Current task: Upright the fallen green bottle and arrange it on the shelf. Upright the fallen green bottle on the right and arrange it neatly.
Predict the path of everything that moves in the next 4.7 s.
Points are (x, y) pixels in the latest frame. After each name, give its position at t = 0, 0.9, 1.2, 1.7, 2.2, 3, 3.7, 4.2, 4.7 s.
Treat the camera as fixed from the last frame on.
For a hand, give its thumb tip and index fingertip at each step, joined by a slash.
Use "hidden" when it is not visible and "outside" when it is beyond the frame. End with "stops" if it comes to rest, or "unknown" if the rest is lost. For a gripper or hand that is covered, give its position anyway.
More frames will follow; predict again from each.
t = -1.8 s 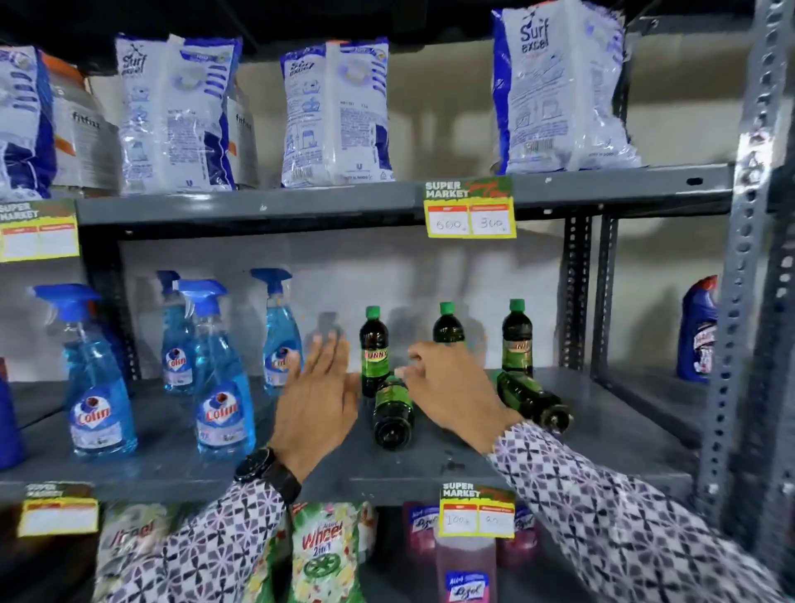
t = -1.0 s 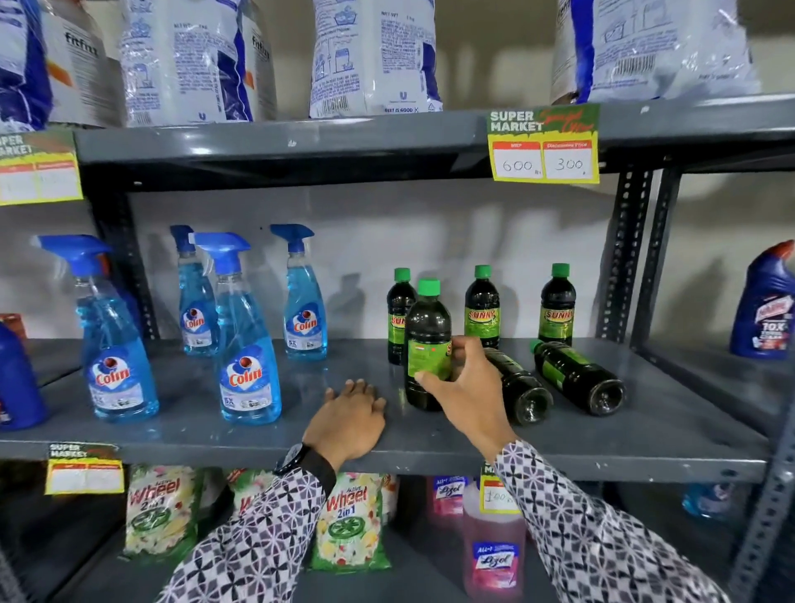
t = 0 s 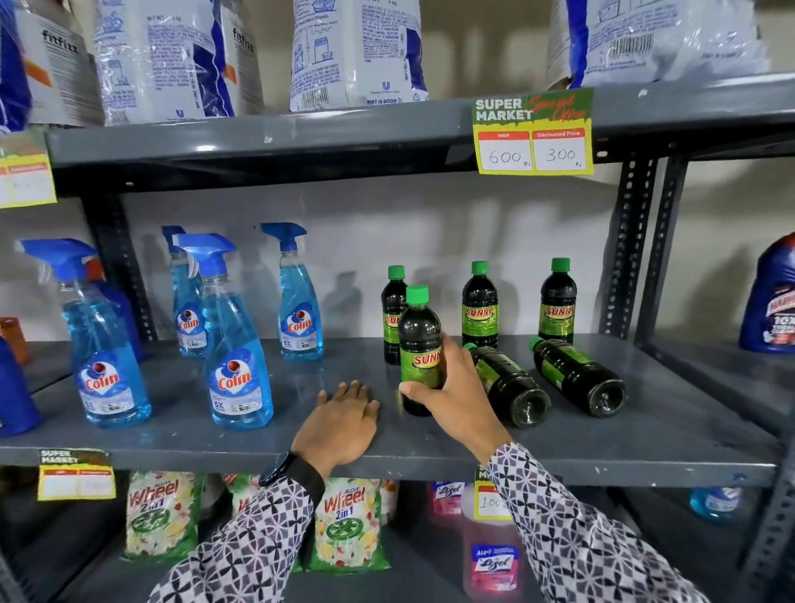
dark green Sunny bottle: (420, 353) (414, 359) (411, 379) stops
dark green Sunny bottle: (509, 385) (509, 385) (509, 385) (501, 388) (496, 389) (496, 350) (496, 350) (497, 348) (514, 376)
right hand: (404, 387)/(428, 333) (403, 408)/(418, 360) (404, 433)/(414, 379) (438, 377)/(459, 333) (475, 375)/(495, 378) (484, 370)/(510, 342) (486, 390)/(498, 338) (468, 382)/(500, 341) (505, 428)/(510, 376)

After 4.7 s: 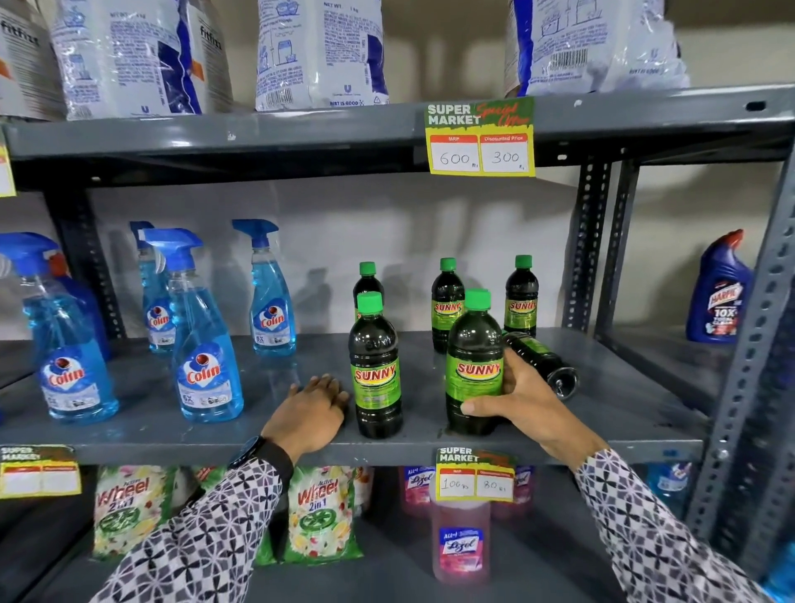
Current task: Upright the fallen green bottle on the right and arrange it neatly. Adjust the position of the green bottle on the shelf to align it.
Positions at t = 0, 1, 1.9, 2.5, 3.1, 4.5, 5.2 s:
dark green Sunny bottle: (375, 368) (375, 368) (375, 368) (375, 368) (375, 368) (375, 368) (356, 370)
dark green Sunny bottle: (542, 364) (538, 370) (555, 335) (553, 335) (550, 335) (587, 364) (587, 364)
left hand: (341, 398)/(338, 378) (345, 397)/(343, 383) (343, 398)/(344, 380) (342, 398)/(344, 391) (341, 398)/(343, 387) (354, 400)/(351, 363) (341, 425)/(333, 369)
right hand: (465, 415)/(471, 366) (533, 351)/(549, 358) (539, 347)/(565, 338) (537, 363)/(564, 320) (529, 371)/(554, 333) (394, 425)/(415, 365) (360, 424)/(376, 371)

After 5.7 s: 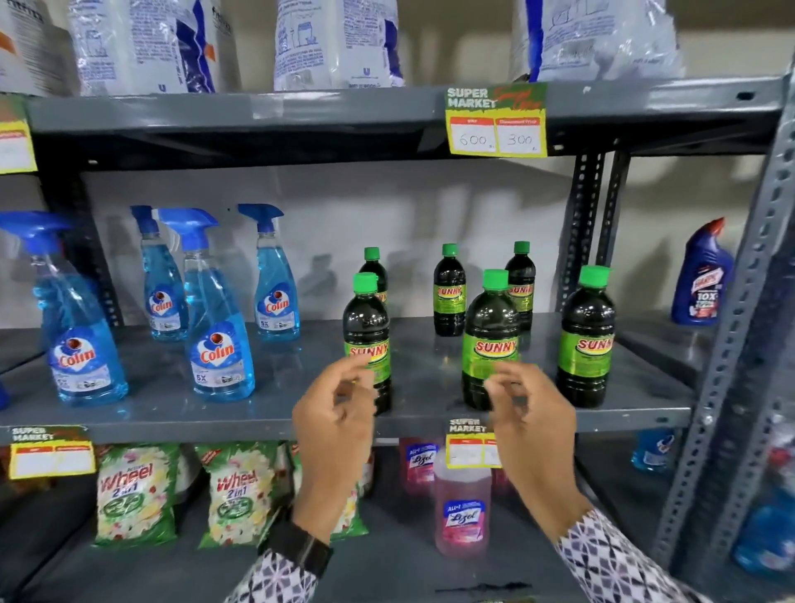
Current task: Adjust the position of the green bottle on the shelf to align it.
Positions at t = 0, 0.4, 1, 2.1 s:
left hand: (368, 380)/(371, 356) (475, 389)/(463, 342) (444, 377)/(434, 335) (589, 389)/(555, 332)
right hand: (490, 383)/(492, 364) (493, 391)/(505, 351) (544, 382)/(549, 353) (600, 389)/(606, 344)

